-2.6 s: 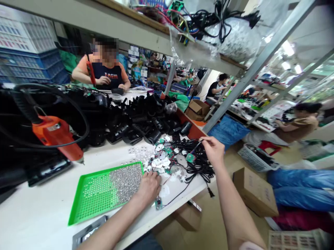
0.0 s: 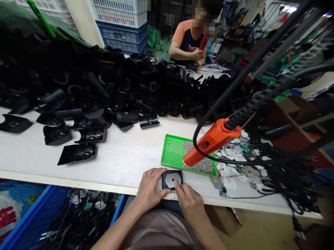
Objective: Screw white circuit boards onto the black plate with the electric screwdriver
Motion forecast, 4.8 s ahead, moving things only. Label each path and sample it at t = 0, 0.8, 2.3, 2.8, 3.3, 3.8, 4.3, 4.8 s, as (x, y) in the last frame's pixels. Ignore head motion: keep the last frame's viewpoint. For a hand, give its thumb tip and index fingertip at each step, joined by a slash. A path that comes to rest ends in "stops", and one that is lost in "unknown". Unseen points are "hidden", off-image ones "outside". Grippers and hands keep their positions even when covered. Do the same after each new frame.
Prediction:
orange electric screwdriver: (211, 141) (211, 141) (211, 141) (211, 141) (211, 141) (212, 128) (236, 153) (210, 142)
small round grey disc: hidden hidden (184, 176) (171, 178) (171, 178) (175, 179) stops
left hand: (168, 189)/(167, 170) (165, 180)/(166, 169) (165, 178)/(165, 168) (162, 179)/(165, 169) (162, 178)/(164, 168) (175, 180)/(174, 171) (172, 179)/(174, 170) (172, 179)/(174, 171)
right hand: (181, 189)/(175, 181) (179, 189)/(173, 180) (183, 181)/(181, 171) (173, 180)/(171, 177) (175, 181)/(171, 173) (184, 139)/(190, 124) (220, 154)/(201, 135) (199, 144)/(187, 130)

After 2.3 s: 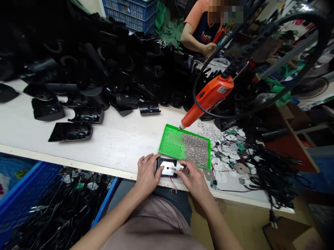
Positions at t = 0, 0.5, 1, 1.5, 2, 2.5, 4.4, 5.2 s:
orange electric screwdriver: (208, 99) (208, 99) (208, 99) (215, 121) (234, 147) (209, 134) hidden (205, 152)
black square plate: (167, 167) (163, 165) (164, 164) (170, 167) (169, 163) (169, 161) (168, 162) (165, 163)
small round grey disc: (179, 166) (166, 167) (166, 167) (169, 168) stops
left hand: (161, 166)/(161, 156) (157, 166)/(161, 158) (157, 165)/(161, 156) (170, 169)/(170, 161) (168, 167)/(170, 160) (168, 167)/(170, 160) (168, 169)/(166, 157) (168, 168)/(164, 155)
right hand: (178, 170)/(177, 161) (169, 168)/(166, 166) (170, 169)/(168, 162) (188, 127)/(196, 113) (222, 146)/(204, 127) (201, 135)/(189, 121) unknown

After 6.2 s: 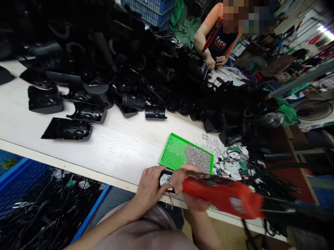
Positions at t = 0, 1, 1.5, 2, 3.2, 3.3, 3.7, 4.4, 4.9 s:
orange electric screwdriver: (215, 171) (238, 151) (234, 182) (235, 195) (226, 200) (226, 200) (209, 143) (258, 174) (223, 189)
left hand: (167, 181)/(167, 168) (168, 183)/(167, 167) (166, 183)/(170, 183) (167, 190)/(170, 180) (162, 185)/(165, 169) stops

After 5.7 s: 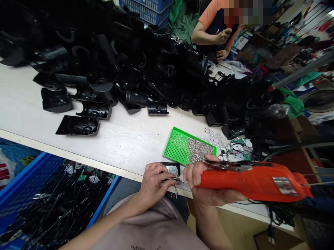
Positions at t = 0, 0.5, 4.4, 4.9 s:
orange electric screwdriver: (249, 182) (247, 191) (227, 90) (227, 90)
white circuit board with wires and power cord: (171, 171) (171, 172) (101, 224) hidden
small round grey disc: (173, 169) (173, 169) (106, 218) hidden
left hand: (174, 178)/(175, 176) (172, 181)/(175, 181) outside (81, 208)/(79, 198)
right hand: (249, 202)/(208, 157) (246, 213)/(203, 167) (112, 212)/(112, 206) (114, 181)/(114, 175)

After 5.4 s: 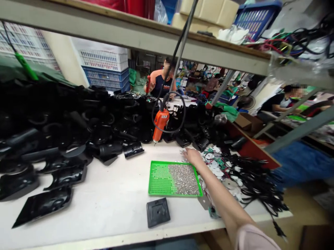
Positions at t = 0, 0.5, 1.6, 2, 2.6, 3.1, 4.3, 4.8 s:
white circuit board with wires and power cord: hidden hidden hidden (228, 190) (228, 190) (231, 191) (241, 205) (213, 202)
clear plastic four-lens piece: (184, 153) (189, 170) (159, 215) (160, 211) stops
right hand: (181, 151)/(182, 151) (193, 165)/(188, 167) (163, 218)/(158, 214) (182, 221)/(180, 203) (219, 206)/(223, 205) (226, 208)/(221, 206) unknown

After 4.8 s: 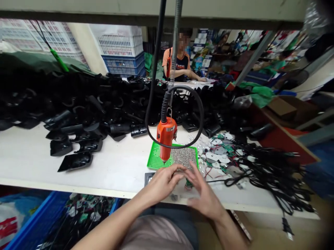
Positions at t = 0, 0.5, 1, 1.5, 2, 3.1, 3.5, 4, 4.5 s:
white circuit board with wires and power cord: (180, 172) (150, 182) (142, 177) (140, 175) (140, 175) (142, 175) (146, 175) (148, 179) (144, 180)
left hand: (181, 174)/(185, 170) (144, 182)/(145, 174) (152, 192)/(149, 173) (152, 192)/(149, 173) (152, 193)/(149, 173) (148, 186)/(149, 174) (150, 182)/(150, 175) stops
right hand: (185, 195)/(191, 162) (165, 191)/(159, 191) (155, 187)/(152, 184) (154, 188)/(152, 184) (155, 188)/(152, 183) (157, 190)/(152, 183) (157, 189)/(154, 182) (170, 188)/(166, 181) (165, 179)/(165, 173)

